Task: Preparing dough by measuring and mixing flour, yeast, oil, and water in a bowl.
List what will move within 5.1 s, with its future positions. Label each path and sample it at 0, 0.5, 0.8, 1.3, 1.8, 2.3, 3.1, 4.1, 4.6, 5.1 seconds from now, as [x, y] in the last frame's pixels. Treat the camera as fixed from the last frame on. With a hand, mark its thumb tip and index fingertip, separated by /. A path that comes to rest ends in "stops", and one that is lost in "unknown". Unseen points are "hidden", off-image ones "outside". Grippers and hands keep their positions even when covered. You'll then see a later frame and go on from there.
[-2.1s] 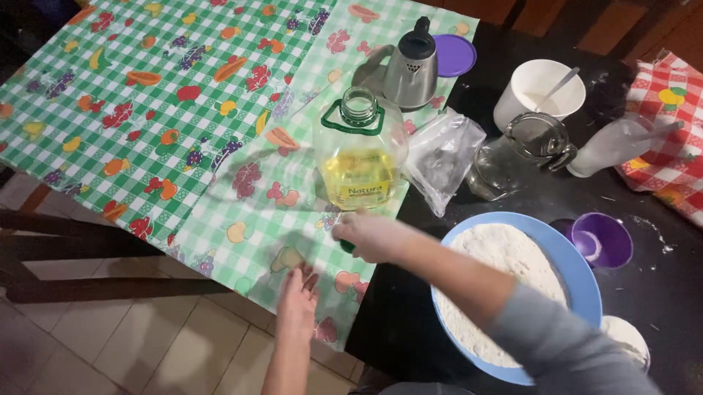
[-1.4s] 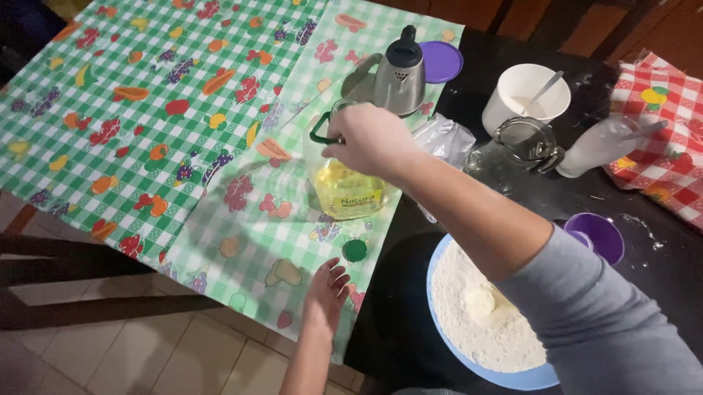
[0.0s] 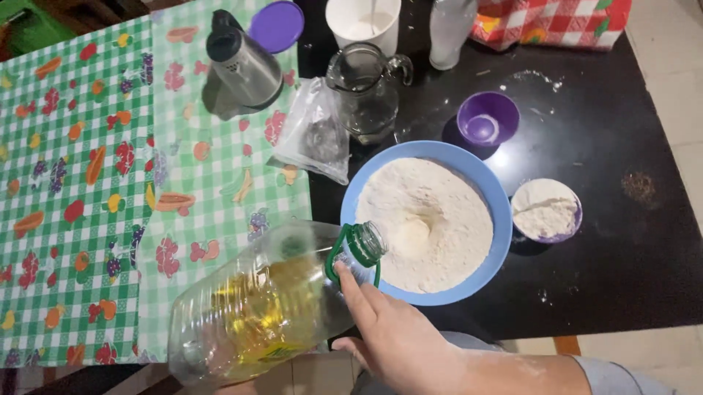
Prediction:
large plastic oil bottle: [269, 304] [272, 306] [261, 309] [258, 306] [254, 309] [250, 311] [251, 314] [267, 306] [183, 240] [204, 204]
left hand: [255, 378]/[278, 348] outside/[227, 376] [176, 329]/[212, 302] [161, 330]/[199, 304] [169, 352]/[197, 307] [152, 336]/[190, 311] [149, 344]/[194, 310] [204, 362]/[231, 328] [229, 281]/[232, 264] [296, 261]/[274, 256]
right hand: [341, 349]/[345, 264] [353, 340]/[375, 246] [353, 343]/[377, 247] [355, 341]/[382, 246] [356, 343]/[384, 247] [356, 341]/[383, 243] [358, 351]/[386, 248] [348, 351]/[373, 240] [95, 216]/[98, 205] [109, 217]/[113, 208]

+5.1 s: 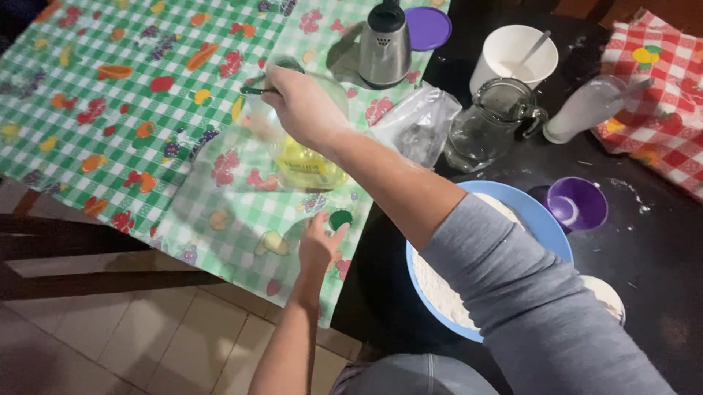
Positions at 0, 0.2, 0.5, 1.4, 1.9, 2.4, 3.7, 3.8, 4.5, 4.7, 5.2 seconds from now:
large plastic oil bottle: [302, 134] [305, 134] [297, 152] stops
green bottle cap: [341, 221] [342, 218] [223, 150] [245, 79] hidden hidden hidden hidden hidden hidden hidden
red checkered cloth: [654, 97] [654, 97] [654, 97] [654, 97] [654, 97] [654, 97] [654, 97] [654, 97] [654, 97] [654, 97] [685, 101]
left hand: [347, 227]/[328, 212] [350, 226]/[336, 207] [254, 156]/[233, 152] [254, 94]/[240, 71] unknown
right hand: [265, 96]/[272, 90] [287, 124]/[289, 83] [498, 226]/[489, 222] [688, 217]/[675, 219] outside outside outside outside outside outside outside

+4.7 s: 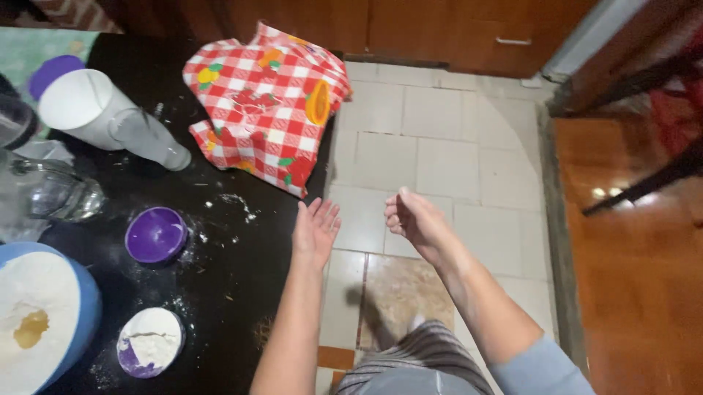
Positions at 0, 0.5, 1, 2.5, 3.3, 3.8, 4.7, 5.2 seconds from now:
red checkered cloth: [267, 108] [278, 104] [296, 66] [186, 122] stops
clear plastic bowl of yeast mixture: hidden hidden hidden [292, 111] [287, 152] [273, 296] [266, 364] [262, 361]
tall drinking glass with spoon: [148, 139] [148, 139] [148, 139] [148, 139] [148, 139] [148, 139] [175, 124] [174, 133]
left hand: [300, 205]/[319, 200] [298, 185]/[326, 175] [290, 162]/[281, 160] [216, 114]/[237, 124] [273, 191]/[272, 189] [294, 355]/[278, 334] outside outside
right hand: [404, 191]/[391, 205] [362, 90]/[346, 112] [350, 9]/[343, 9] [301, 42]/[311, 65] [290, 93]/[293, 115] [175, 119]/[178, 111] [145, 99]/[151, 106] [145, 107]/[150, 108]

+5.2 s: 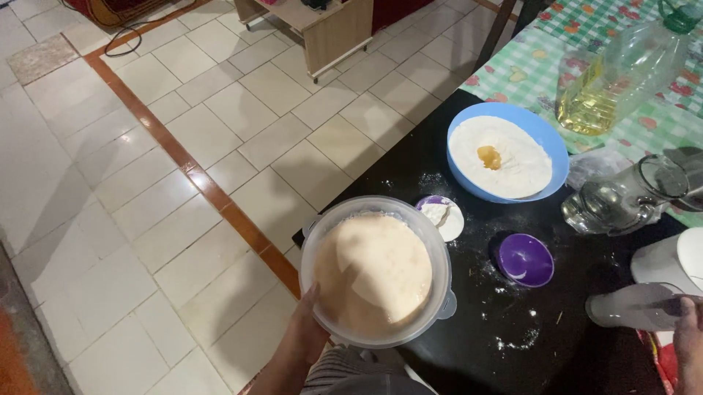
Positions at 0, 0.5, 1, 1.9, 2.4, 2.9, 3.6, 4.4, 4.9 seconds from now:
clear plastic bowl of yeast mixture: [375, 272] [367, 266] [370, 265] [347, 266] [306, 255] [239, 233] [255, 177] [347, 96] [417, 70]
tall drinking glass with spoon: [635, 307] [631, 309] [633, 310] [639, 315] [584, 326] [490, 265] [491, 259] [481, 239] [493, 234]
left hand: [312, 282]/[327, 279] [305, 282]/[318, 279] [308, 279]/[324, 273] [289, 282]/[308, 273] [245, 273]/[273, 263] [156, 247]/[191, 242] [188, 163]/[215, 169] [310, 52]/[331, 71] [391, 19]/[405, 45]
right hand: [686, 299]/[680, 302] [678, 303]/[670, 305] [682, 310]/[675, 313] [636, 327]/[649, 334] [586, 351]/[599, 356] [487, 280]/[498, 281] [488, 258]/[514, 266] [488, 254]/[495, 260] [552, 202]/[562, 205]

